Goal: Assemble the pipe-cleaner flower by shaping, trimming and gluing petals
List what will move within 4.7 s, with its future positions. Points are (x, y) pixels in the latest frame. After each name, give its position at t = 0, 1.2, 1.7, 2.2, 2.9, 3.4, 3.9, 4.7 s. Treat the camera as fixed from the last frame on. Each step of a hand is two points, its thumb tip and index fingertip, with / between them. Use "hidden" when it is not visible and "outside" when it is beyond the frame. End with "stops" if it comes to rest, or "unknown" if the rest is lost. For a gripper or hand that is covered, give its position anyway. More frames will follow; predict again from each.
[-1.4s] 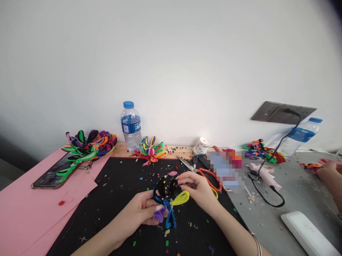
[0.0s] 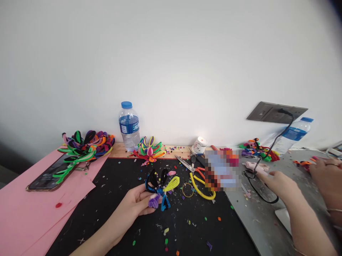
black, blue, yellow and purple pipe-cleaner flower: (161, 189) (161, 191) (159, 189) (155, 183) (160, 191) stops
pink hot glue gun: (260, 170) hidden hidden (194, 188) (187, 192) (183, 193) stops
left hand: (158, 194)/(160, 185) (156, 195)/(160, 186) (155, 193)/(159, 186) (152, 188)/(156, 182) (157, 195)/(161, 184) stops

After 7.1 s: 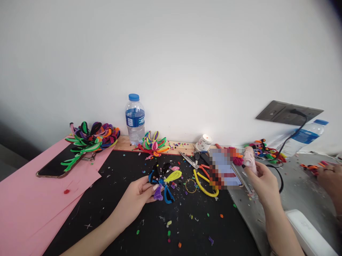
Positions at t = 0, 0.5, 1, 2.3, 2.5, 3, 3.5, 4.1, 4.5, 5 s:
black, blue, yellow and purple pipe-cleaner flower: (162, 182) (163, 181) (160, 177) (160, 176) (161, 177) (165, 185) (166, 190) stops
pink hot glue gun: hidden (260, 168) hidden (258, 179) stops
left hand: (161, 184)/(163, 177) (160, 184)/(163, 177) (157, 180)/(159, 173) (157, 178)/(159, 172) (158, 180)/(160, 174) (161, 188)/(164, 185) (163, 193)/(168, 185) stops

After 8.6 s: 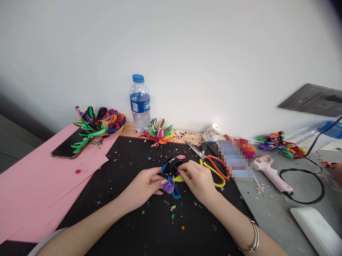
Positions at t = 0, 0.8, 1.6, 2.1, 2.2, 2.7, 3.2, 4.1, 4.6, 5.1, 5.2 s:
right hand: (181, 169)/(180, 171) (181, 169)/(180, 171) (182, 168)/(184, 166) (183, 168)/(183, 161) (183, 168)/(183, 162) (182, 169)/(183, 163) (191, 166)/(190, 159) (185, 174)/(187, 182) stops

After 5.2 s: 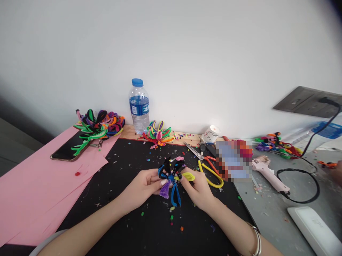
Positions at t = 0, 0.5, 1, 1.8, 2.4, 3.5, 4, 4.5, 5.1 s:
black, blue, yellow and purple pipe-cleaner flower: (173, 178) (172, 178) (173, 178) (172, 178) (168, 172) stops
pink hot glue gun: (269, 174) (269, 174) (269, 174) (269, 174) (269, 174) (275, 149) (203, 178) (194, 179) (193, 179)
left hand: (169, 182)/(174, 176) (169, 182)/(174, 176) (169, 182)/(175, 177) (169, 182)/(173, 180) (164, 174)/(168, 173) (165, 173)/(168, 172) stops
right hand: (182, 177)/(185, 184) (182, 177)/(186, 184) (182, 176)/(187, 185) (182, 176)/(187, 186) (243, 153)/(246, 148) (260, 154)/(268, 146) (204, 185)/(206, 186) (195, 186)/(202, 189) (195, 185)/(200, 189)

